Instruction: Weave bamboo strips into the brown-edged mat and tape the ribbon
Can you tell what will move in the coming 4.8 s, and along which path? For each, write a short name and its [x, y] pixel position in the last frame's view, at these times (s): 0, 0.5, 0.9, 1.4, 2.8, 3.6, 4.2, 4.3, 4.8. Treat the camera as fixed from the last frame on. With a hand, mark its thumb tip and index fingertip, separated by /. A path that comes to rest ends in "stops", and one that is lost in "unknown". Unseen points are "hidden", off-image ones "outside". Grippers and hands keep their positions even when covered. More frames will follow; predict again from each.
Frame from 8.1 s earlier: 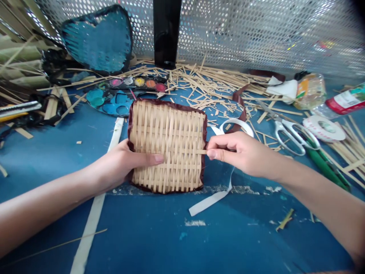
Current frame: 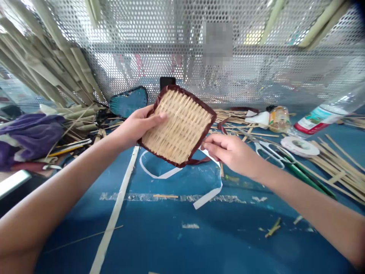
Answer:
woven bamboo mat with brown edging: [177, 126] [177, 133] [180, 133] [179, 131] [175, 121] [187, 99] [193, 95] [187, 89] [175, 82]
long flat bamboo strip: hidden hidden hidden hidden hidden [227, 206] [213, 214] [205, 210] [215, 180]
left hand: [170, 115]/[170, 111] [171, 127]/[171, 122] [176, 134]/[175, 128] [179, 136]/[175, 128] [154, 99]/[166, 107] [181, 135]/[184, 142] [175, 132]/[179, 144] [169, 128]/[170, 143] [157, 118]/[162, 126]
right hand: [203, 145]/[207, 153] [205, 148]/[209, 157] [211, 147]/[213, 155] [207, 149]/[209, 156] [200, 145]/[204, 153] [206, 136]/[199, 136] [195, 136]/[184, 132] [191, 132]/[182, 128] [181, 112]/[181, 119]

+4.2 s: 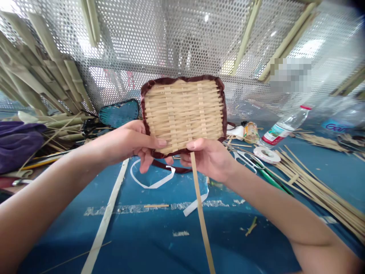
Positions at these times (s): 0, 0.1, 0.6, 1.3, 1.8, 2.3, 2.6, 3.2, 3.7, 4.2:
woven bamboo mat with brown edging: [184, 116] [180, 111] [169, 104] [165, 88] [165, 89] [162, 85] [158, 82] [128, 56] [222, 124] [233, 114]
long flat bamboo strip: [201, 213] [195, 210] [203, 185] [196, 174] [194, 177] [200, 174] [189, 173] [168, 145] [166, 161] [181, 149]
left hand: [169, 144]/[172, 154] [165, 141]/[164, 153] [153, 132]/[157, 138] [158, 126]/[162, 132] [158, 127]/[161, 131] [158, 127]/[159, 133] [151, 119]/[154, 123] [113, 74]/[131, 88] [183, 152]/[183, 149] [179, 153]/[177, 159]
right hand: [186, 147]/[176, 144] [182, 144]/[174, 141] [174, 128]/[173, 133] [180, 128]/[182, 134] [176, 133]/[174, 137] [177, 130]/[175, 135] [177, 130]/[173, 139] [167, 145]/[165, 146] [178, 151]/[180, 159] [185, 141]/[187, 152]

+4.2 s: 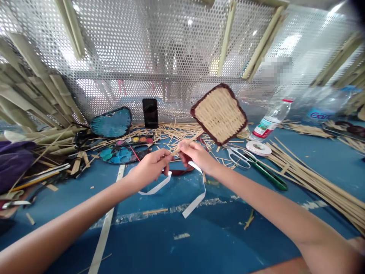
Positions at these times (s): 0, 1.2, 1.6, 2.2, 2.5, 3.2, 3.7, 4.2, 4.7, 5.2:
woven bamboo mat with brown edging: [220, 114] [215, 103] [234, 64] [224, 69] [210, 97] [190, 133] [194, 134] [192, 130] [184, 113] [177, 118]
long flat bamboo strip: [174, 152] [170, 136] [166, 124] [169, 119] [171, 128] [164, 145] [174, 138] [165, 132] [153, 124] [125, 119]
white-handled scissors: [236, 155] [246, 154] [231, 156] [187, 164] [187, 164] [197, 166] [240, 152] [236, 153] [234, 152] [228, 150]
left hand: [173, 156]/[172, 163] [159, 148]/[166, 148] [151, 137]/[152, 142] [152, 136]/[152, 142] [157, 141]/[157, 147] [159, 151]/[154, 159] [175, 141]/[171, 141] [176, 136]/[173, 137] [148, 127]/[148, 127] [165, 127]/[158, 120]
right hand: [176, 144]/[181, 154] [250, 156]/[252, 155] unknown

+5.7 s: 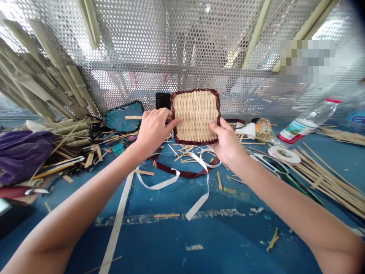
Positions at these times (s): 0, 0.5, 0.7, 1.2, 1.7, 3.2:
woven bamboo mat with brown edging: [196, 116] [197, 114] [202, 130] [194, 124] [191, 125] [175, 105]
long flat bamboo strip: [139, 117] [162, 153] [172, 168] [186, 179] [180, 185] [185, 166]
left hand: [180, 120]/[172, 120] [175, 116]/[169, 123] [171, 111]/[169, 113] [169, 101]/[183, 110] [166, 96]/[173, 98] [145, 86]/[152, 87]
right hand: [208, 121]/[207, 114] [210, 117]/[208, 112] [213, 122]/[209, 118] [214, 114]/[210, 107] [207, 117]/[201, 115] [220, 108]/[196, 117]

